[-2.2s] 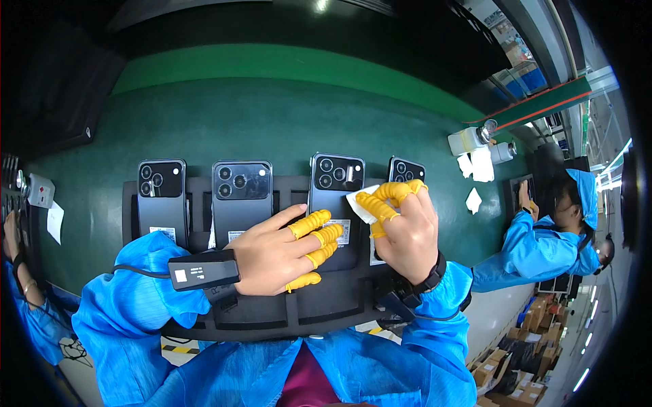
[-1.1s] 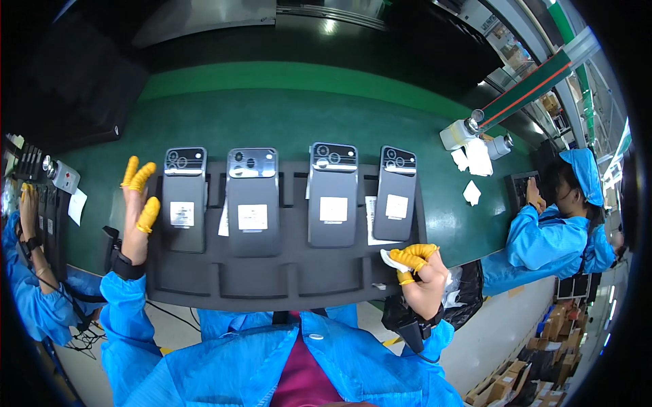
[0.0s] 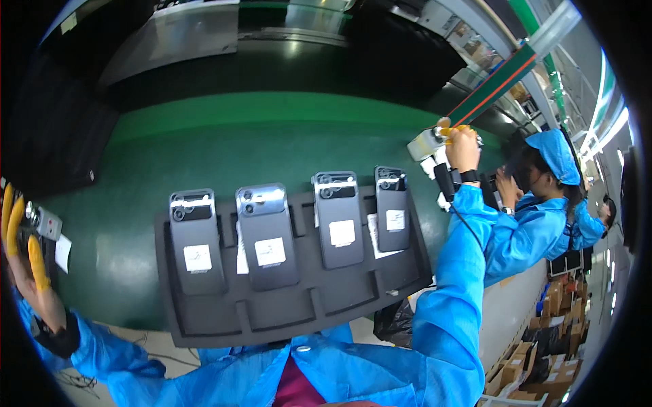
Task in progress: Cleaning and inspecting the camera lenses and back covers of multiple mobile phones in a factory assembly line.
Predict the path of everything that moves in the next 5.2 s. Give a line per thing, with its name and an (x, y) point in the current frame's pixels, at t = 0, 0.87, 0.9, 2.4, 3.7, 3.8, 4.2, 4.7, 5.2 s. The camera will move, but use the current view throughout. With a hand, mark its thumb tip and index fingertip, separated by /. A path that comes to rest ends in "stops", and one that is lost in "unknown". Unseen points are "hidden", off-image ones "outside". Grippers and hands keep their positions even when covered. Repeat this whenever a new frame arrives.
white cleaning wipe: (446, 133) (269, 196) (267, 193) (278, 205) (270, 214) (265, 209) (279, 215) (201, 197) (204, 193)
left hand: (32, 256)/(18, 236) (272, 290)/(283, 256) (272, 291)/(283, 257) (257, 284)/(279, 260) (263, 285)/(277, 262) (262, 286)/(277, 264) (262, 288)/(279, 261) (220, 297)/(227, 268) (211, 302)/(225, 265)
right hand: (450, 142)/(448, 135) (284, 210)/(271, 197) (282, 210)/(271, 198) (291, 221)/(287, 211) (288, 232)/(275, 215) (283, 226)/(276, 214) (304, 226)/(291, 216) (215, 206)/(214, 199) (220, 207)/(216, 197)

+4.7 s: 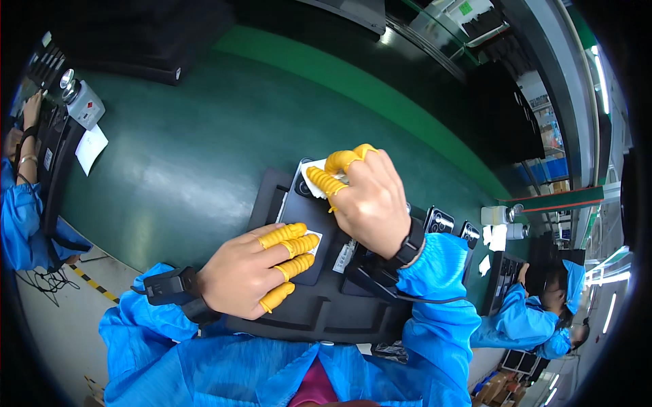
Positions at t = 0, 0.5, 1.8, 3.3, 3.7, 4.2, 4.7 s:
white cleaning wipe: (316, 176) (318, 172) (321, 191) (327, 200) (327, 200) (334, 187) (385, 191)
left hand: (284, 287)/(309, 261) (272, 289)/(309, 258) (279, 292)/(320, 261) (290, 288)/(323, 260) (289, 291)/(323, 261) (290, 289)/(321, 263) (288, 285)/(318, 265)
right hand: (329, 194)/(331, 186) (331, 197)/(332, 185) (331, 220)/(322, 199) (334, 228)/(334, 209) (337, 230)/(338, 216) (351, 200)/(336, 184) (396, 209)/(401, 204)

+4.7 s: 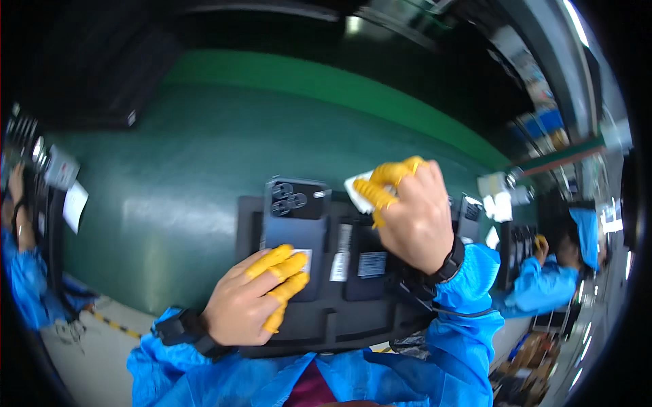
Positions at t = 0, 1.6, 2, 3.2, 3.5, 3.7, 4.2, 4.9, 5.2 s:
white cleaning wipe: (360, 190) (389, 222) (396, 228) (297, 189) (341, 171) (303, 172) (325, 179) (349, 176) (328, 180)
right hand: (375, 207)/(380, 201) (392, 250)/(392, 227) (392, 255)/(392, 237) (319, 200)/(299, 187) (352, 179)/(353, 175) (331, 190)/(306, 169) (348, 191)/(332, 175) (366, 196)/(368, 187) (352, 188)/(333, 172)

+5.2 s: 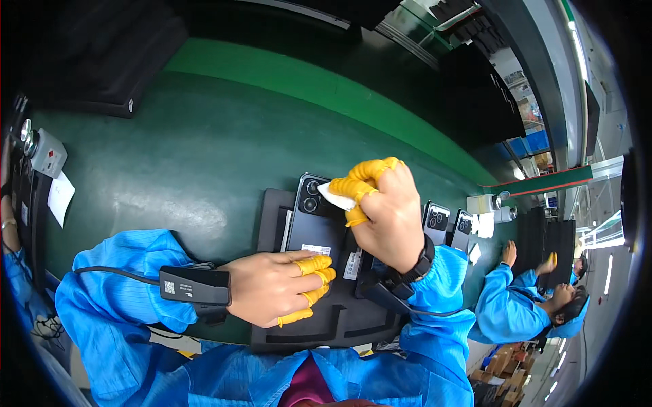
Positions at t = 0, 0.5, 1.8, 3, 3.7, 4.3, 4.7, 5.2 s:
white cleaning wipe: (335, 194) (335, 207) (327, 206) (340, 212) (350, 236) (348, 240) (338, 231) (348, 227)
left hand: (305, 313)/(322, 289) (302, 313)/(319, 290) (312, 311)/(322, 292) (299, 311)/(317, 290) (299, 312)/(319, 291) (297, 314)/(319, 292) (282, 307)/(305, 285) (281, 311)/(316, 292)
right hand: (356, 203)/(341, 187) (349, 224)/(345, 212) (342, 222)/(333, 208) (355, 230)/(347, 218) (361, 257)/(352, 237) (362, 260)/(352, 239) (343, 254)/(339, 231) (354, 250)/(347, 230)

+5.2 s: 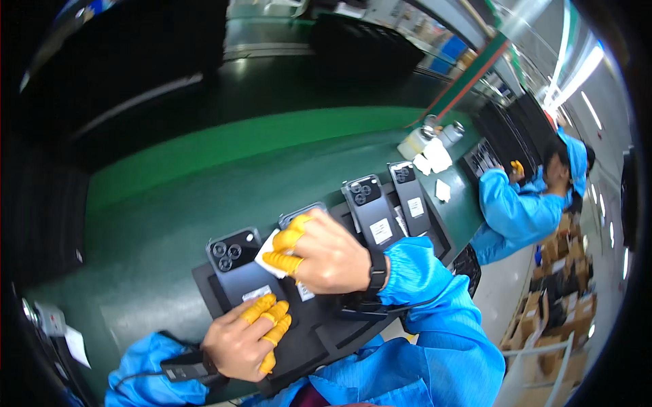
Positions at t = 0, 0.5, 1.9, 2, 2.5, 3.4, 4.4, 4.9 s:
white cleaning wipe: (271, 253) (257, 240) (249, 231) (251, 233) (256, 274) (266, 239) (235, 251) (252, 213)
left hand: (268, 349)/(286, 320) (285, 349)/(290, 328) stops
right hand: (292, 268)/(269, 257) (284, 242)/(256, 235) (268, 228)/(241, 222) (272, 237)/(249, 231) (282, 270)/(253, 273) (289, 239)/(269, 233) (264, 252)/(240, 247) (269, 217)/(273, 211)

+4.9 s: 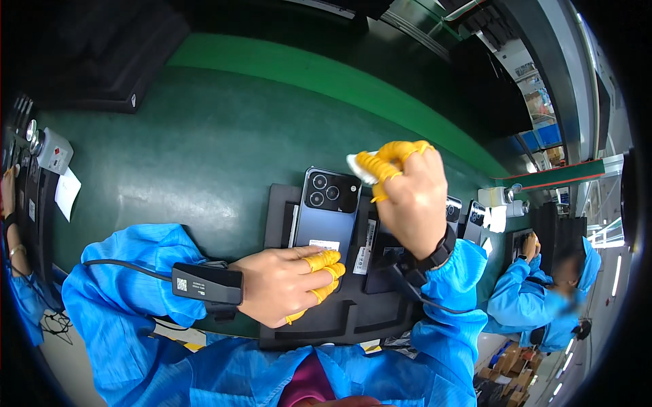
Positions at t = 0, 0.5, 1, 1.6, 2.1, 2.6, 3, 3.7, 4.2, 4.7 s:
white cleaning wipe: (361, 168) (376, 198) (367, 212) (323, 198) (365, 199) (350, 197) (332, 191) (345, 179) (381, 196) (362, 203)
right hand: (374, 182)/(382, 179) (392, 218)/(396, 211) (385, 227)/(376, 212) (346, 210)/(330, 193) (386, 213)/(377, 197) (366, 218)/(366, 207) (356, 204)/(339, 188) (367, 194)/(353, 173) (402, 219)/(399, 204) (374, 225)/(381, 220)

